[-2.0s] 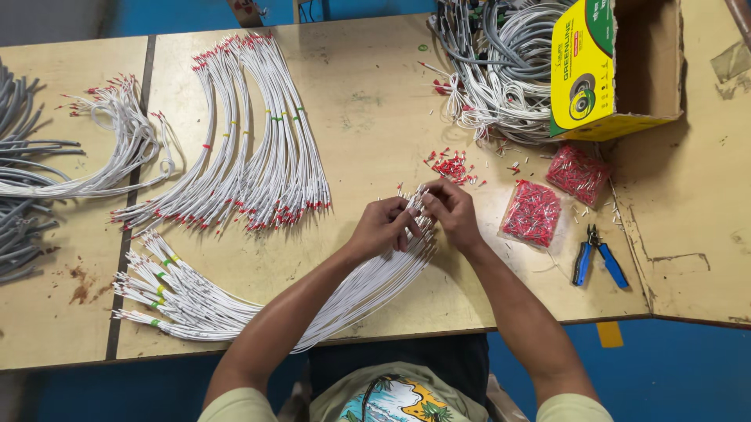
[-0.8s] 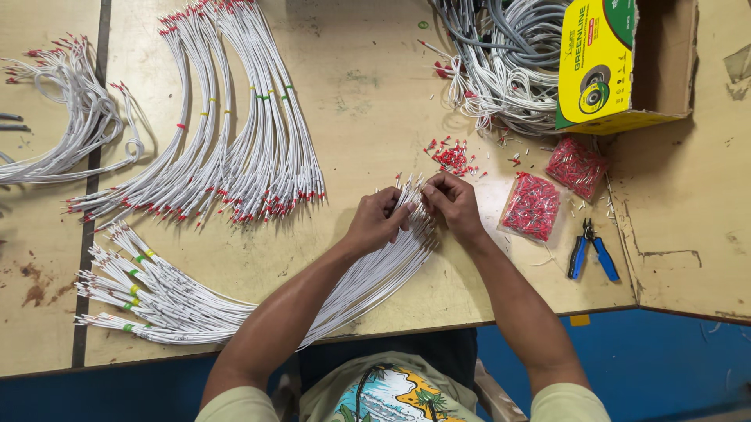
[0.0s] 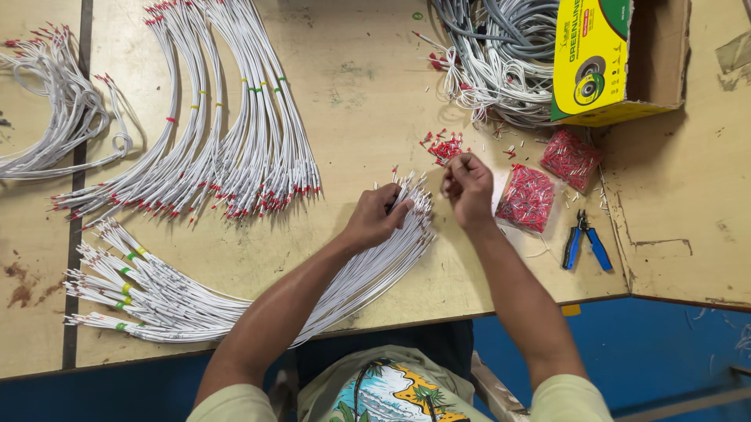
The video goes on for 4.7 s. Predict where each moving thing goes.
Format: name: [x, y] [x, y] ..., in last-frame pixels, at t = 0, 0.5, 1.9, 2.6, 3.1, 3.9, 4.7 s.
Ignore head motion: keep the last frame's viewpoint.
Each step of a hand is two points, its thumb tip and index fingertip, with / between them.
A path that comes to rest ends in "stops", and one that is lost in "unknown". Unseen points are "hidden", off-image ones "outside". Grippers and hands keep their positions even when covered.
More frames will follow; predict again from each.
left hand: [411, 200]/[401, 206] [409, 199]/[404, 206] [411, 202]/[403, 211] [411, 202]/[394, 214] [409, 202]/[401, 216] [408, 203]/[395, 216] [400, 207]/[391, 221]
right hand: [449, 167]/[447, 172] [427, 183]/[425, 187] [425, 186]/[427, 191] [450, 163]/[449, 174] [438, 173]/[427, 180] [419, 187]/[422, 190] [412, 186]/[405, 187]

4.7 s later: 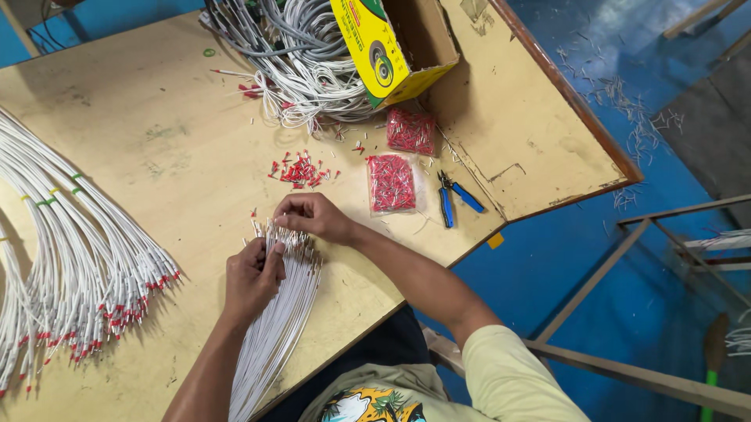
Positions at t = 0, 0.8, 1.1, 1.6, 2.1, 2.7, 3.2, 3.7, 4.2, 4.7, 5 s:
left hand: [282, 244]/[280, 261] [284, 240]/[282, 259] [280, 237]/[291, 252] [287, 240]/[288, 255] [285, 237]/[285, 256] [283, 235]/[289, 255] [287, 237]/[295, 253] [285, 240]/[293, 254] [289, 244]/[289, 258] stops
right hand: [283, 219]/[280, 222] [319, 178]/[318, 184] [292, 207]/[288, 213] [294, 219]/[298, 221] [293, 211]/[300, 215] [320, 182]/[317, 190] [291, 217]/[293, 219] [295, 216]/[297, 220] [297, 221]/[303, 223] [334, 163]/[340, 170] [318, 189]/[315, 202]

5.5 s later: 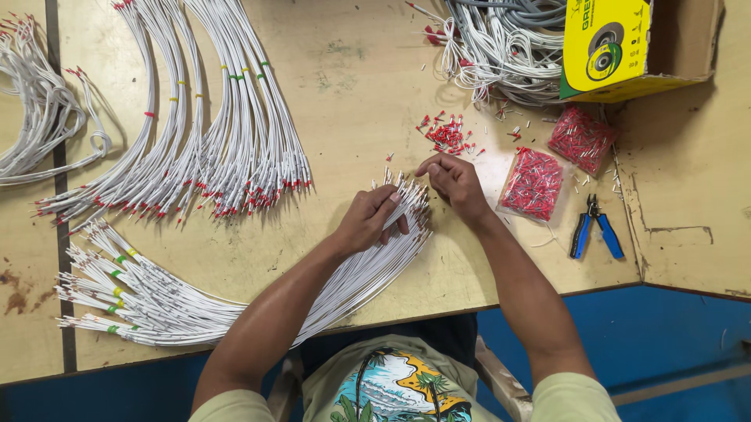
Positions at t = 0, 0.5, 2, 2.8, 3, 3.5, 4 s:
clear bag of red ferrules: [533, 184] [533, 184] [533, 184] [533, 184] [533, 184] [543, 199] [560, 193]
left hand: [399, 193]/[404, 208] [410, 204]/[403, 217] [411, 198]/[402, 209] [416, 201]/[409, 210] stops
right hand: [430, 168]/[420, 174] [421, 182]/[421, 180] [480, 141]/[472, 163] outside [551, 123]/[557, 111] [529, 169]/[529, 152] [520, 153]/[508, 140]

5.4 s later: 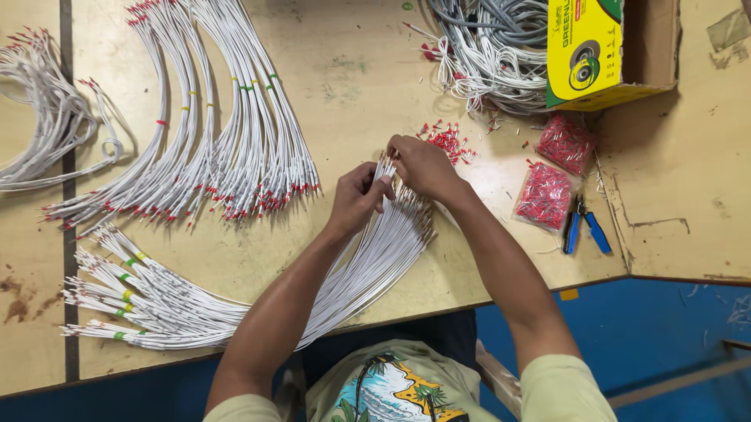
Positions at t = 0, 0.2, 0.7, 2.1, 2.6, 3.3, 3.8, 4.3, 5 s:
left hand: [388, 176]/[391, 178] [391, 181]/[395, 180] [388, 180]/[388, 180] [405, 182]/[405, 169] [408, 183]/[407, 173] stops
right hand: [396, 165]/[395, 155] [402, 167]/[404, 162] [421, 169]/[425, 160] [427, 153]/[426, 150] [430, 153]/[430, 147] [430, 155]/[430, 150] [426, 160]/[424, 157] [439, 169]/[447, 166] [433, 157]/[432, 149]

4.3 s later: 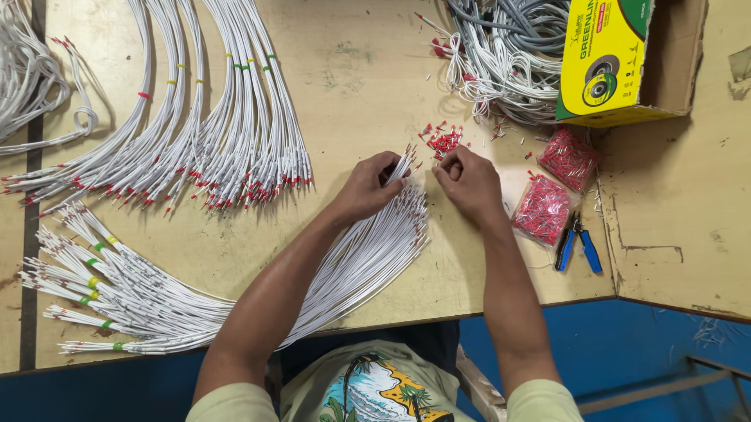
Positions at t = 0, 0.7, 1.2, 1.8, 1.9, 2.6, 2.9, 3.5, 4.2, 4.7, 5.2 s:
right hand: [438, 171]/[446, 169] [433, 159]/[432, 150] [430, 160]/[429, 153] [425, 165]/[425, 160] [425, 165]/[425, 158] [457, 179]/[462, 177] [459, 182]/[466, 181] [433, 158]/[432, 155] [429, 163]/[427, 161] [469, 166]/[477, 163] [449, 168]/[459, 165]

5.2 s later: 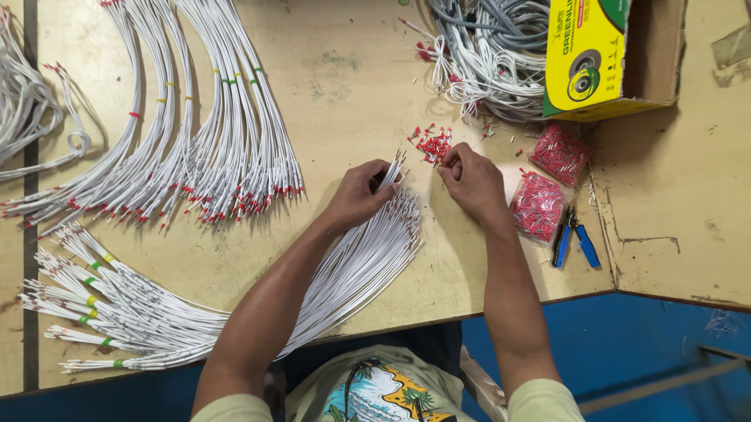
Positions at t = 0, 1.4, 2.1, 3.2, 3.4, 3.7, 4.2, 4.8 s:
right hand: [440, 170]/[450, 167] [415, 163]/[414, 157] [449, 152]/[451, 151] [415, 159]/[413, 155] [417, 158]/[415, 154] [417, 159]/[415, 155] [414, 162]/[413, 157] [439, 159]/[443, 154]

